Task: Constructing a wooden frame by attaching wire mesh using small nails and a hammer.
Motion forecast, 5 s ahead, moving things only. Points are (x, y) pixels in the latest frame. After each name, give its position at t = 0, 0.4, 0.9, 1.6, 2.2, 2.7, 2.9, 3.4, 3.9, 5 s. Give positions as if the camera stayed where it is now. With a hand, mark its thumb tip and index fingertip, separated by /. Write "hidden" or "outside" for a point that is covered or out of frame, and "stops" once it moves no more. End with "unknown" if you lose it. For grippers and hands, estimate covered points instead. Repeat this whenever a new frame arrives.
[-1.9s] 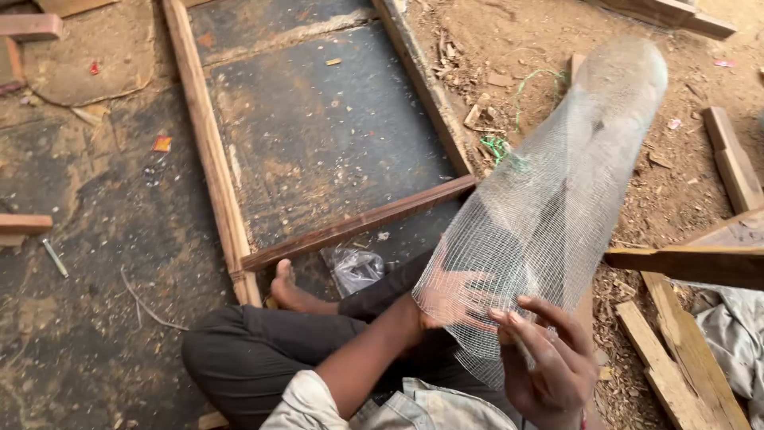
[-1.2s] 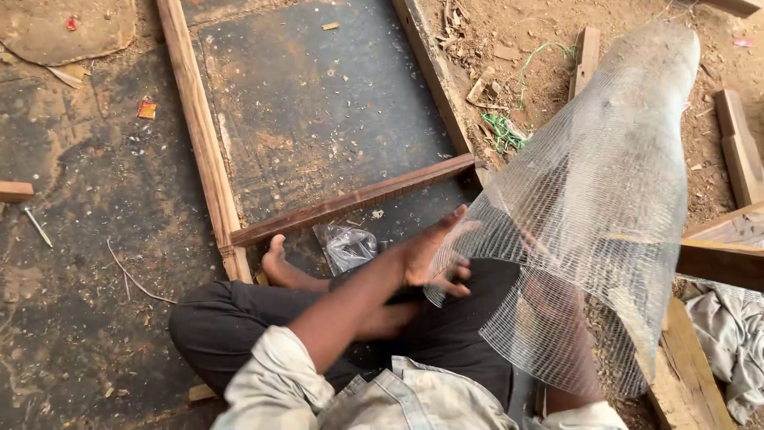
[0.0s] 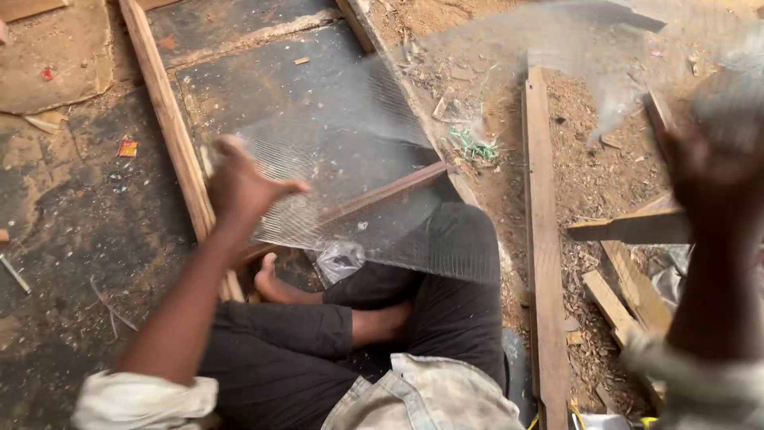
wire mesh sheet: (460, 119) hidden hidden (304, 133) (312, 142) (312, 145) (312, 148) (322, 148) (324, 153) (314, 165)

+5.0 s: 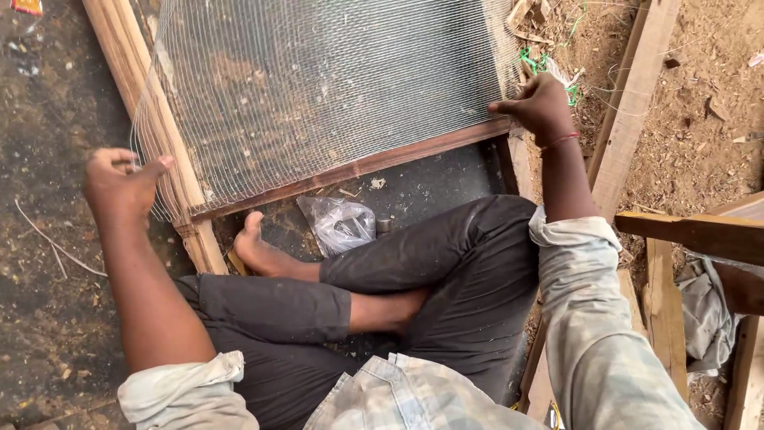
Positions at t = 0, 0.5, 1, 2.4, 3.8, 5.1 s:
wire mesh sheet: (328, 78) (320, 85) (324, 82) (327, 96) (315, 90) (333, 102)
wooden frame: (352, 170) (352, 170) (344, 161) (323, 173) stops
left hand: (173, 163)/(130, 159) (183, 170)/(141, 175) (168, 147)/(121, 149) (463, 151)/(471, 102) (442, 161)/(464, 132) (457, 164)/(476, 137)
right hand: (492, 105)/(526, 93) (494, 110)/(520, 105) (482, 111)/(506, 125) (466, 139)/(498, 135) (377, 193)/(382, 197) (345, 225)/(341, 216)

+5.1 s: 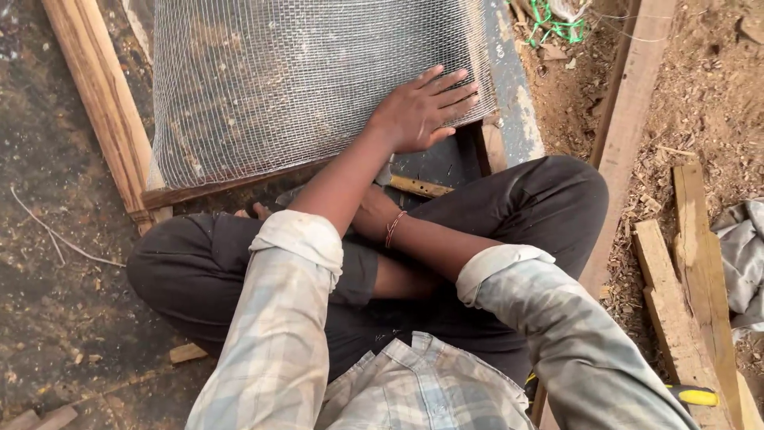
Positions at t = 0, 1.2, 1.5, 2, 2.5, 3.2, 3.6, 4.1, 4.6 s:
wire mesh sheet: (310, 74) (288, 91) (285, 95) (283, 99) (280, 101) (275, 103) (274, 99) stops
wooden-handled hammer: (415, 186) (415, 186) (415, 186) (415, 186) (415, 186) (415, 186) (415, 186) (415, 186) (444, 162)
left hand: (454, 133)/(474, 99) (465, 125)/(460, 100) (471, 117)/(463, 95) (473, 120)/(467, 83) (472, 121)/(463, 86) (475, 117)/(465, 73) (469, 99)/(465, 72) (473, 100)/(464, 81) (485, 102)/(471, 88)
right hand: (340, 207)/(334, 197) (484, 92)/(481, 90) (487, 92)/(481, 90) (478, 118)/(481, 109) (481, 85)/(477, 76) (474, 92)/(473, 88) (474, 93)/(473, 91) (429, 199)/(435, 190) (409, 208)/(399, 194)

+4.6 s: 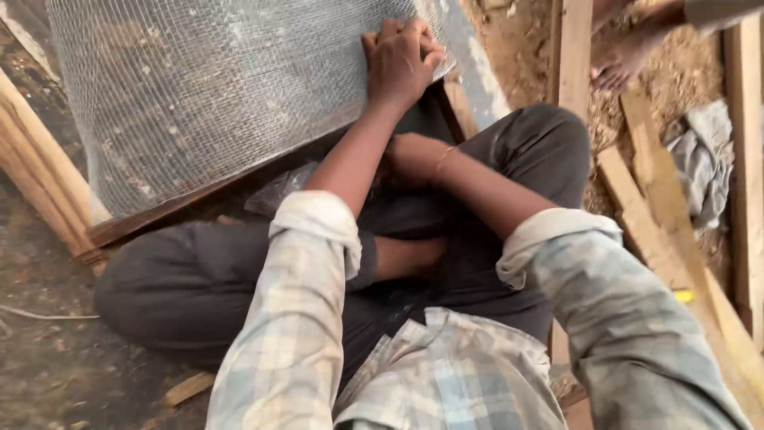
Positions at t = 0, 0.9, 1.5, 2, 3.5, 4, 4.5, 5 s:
wire mesh sheet: (227, 86) (224, 95) (219, 102) (219, 111) (226, 112) (267, 108) stops
wooden-handled hammer: (415, 124) (472, 55) (465, 59) (496, 41) (504, 34) (501, 52) stops
left hand: (444, 53)/(427, 40) (431, 52)/(414, 38) (431, 49)/(412, 34) (432, 79)/(399, 14) (428, 81)/(399, 8) (425, 98)/(428, 78) (415, 143)/(412, 148) (429, 125)/(426, 127)
right hand: (387, 178)/(374, 166) (462, 98)/(490, 37) (456, 100)/(482, 40) (475, 96)/(504, 48) (523, 58)/(519, 25) (514, 82)/(504, 38) stops

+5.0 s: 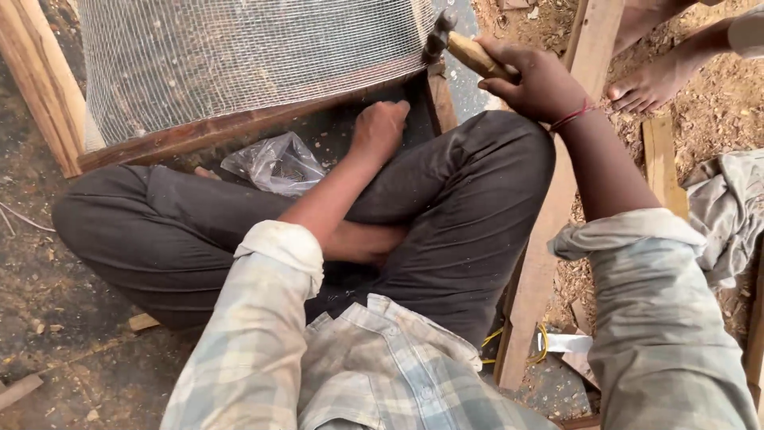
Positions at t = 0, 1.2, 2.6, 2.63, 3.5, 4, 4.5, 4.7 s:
wooden-handled hammer: (474, 56) (458, 48) (366, 84) (364, 78) (373, 64) (370, 58) (402, 80) (405, 77)
small nail: hidden (339, 66) (359, 71) (359, 69) (356, 67) hidden hidden hidden
left hand: (402, 118)/(399, 119) (354, 68)/(354, 61) (359, 69)/(335, 50) (360, 69)/(334, 50) (353, 67)/(333, 48) (323, 63)/(320, 37) (356, 66)/(350, 40) (359, 61)/(356, 49)
right hand: (482, 88)/(482, 39) (465, 81)/(465, 35) (372, 136)/(377, 76) (370, 134)/(372, 73) (376, 125)/(387, 64) (369, 122)/(367, 66) (390, 136)/(420, 82) (391, 132)/(425, 79)

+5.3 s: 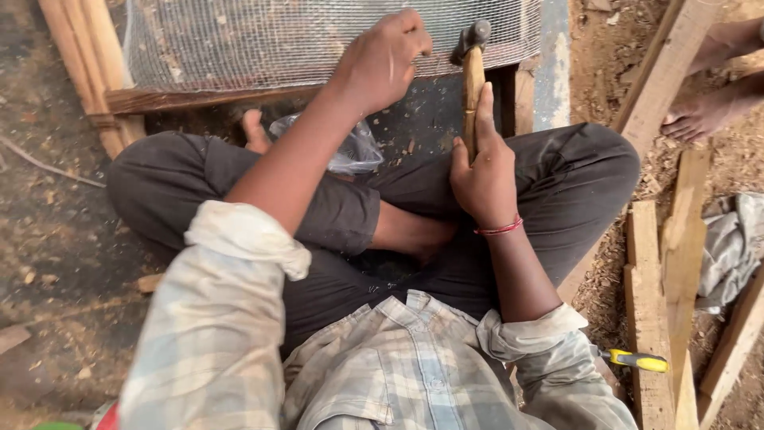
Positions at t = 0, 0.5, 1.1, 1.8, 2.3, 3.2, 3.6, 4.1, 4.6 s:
wooden-handled hammer: (474, 81) (482, 84) (481, 81) (498, 73) (501, 70) (499, 71) stops
small nail: hidden hidden hidden (452, 54) (445, 38) (456, 37) (458, 38) (460, 39) (451, 52)
left hand: (411, 59)/(423, 53) (337, 137)/(336, 138) (339, 139)/(341, 140) (443, 43)/(444, 47) (448, 32)/(445, 35) (456, 36)/(455, 31) (452, 38)/(457, 34) (451, 39)/(458, 37) (451, 49)/(450, 21)
right hand: (458, 139)/(494, 82) (466, 144)/(504, 82) (467, 142)/(505, 80) (479, 132)/(515, 74) stops

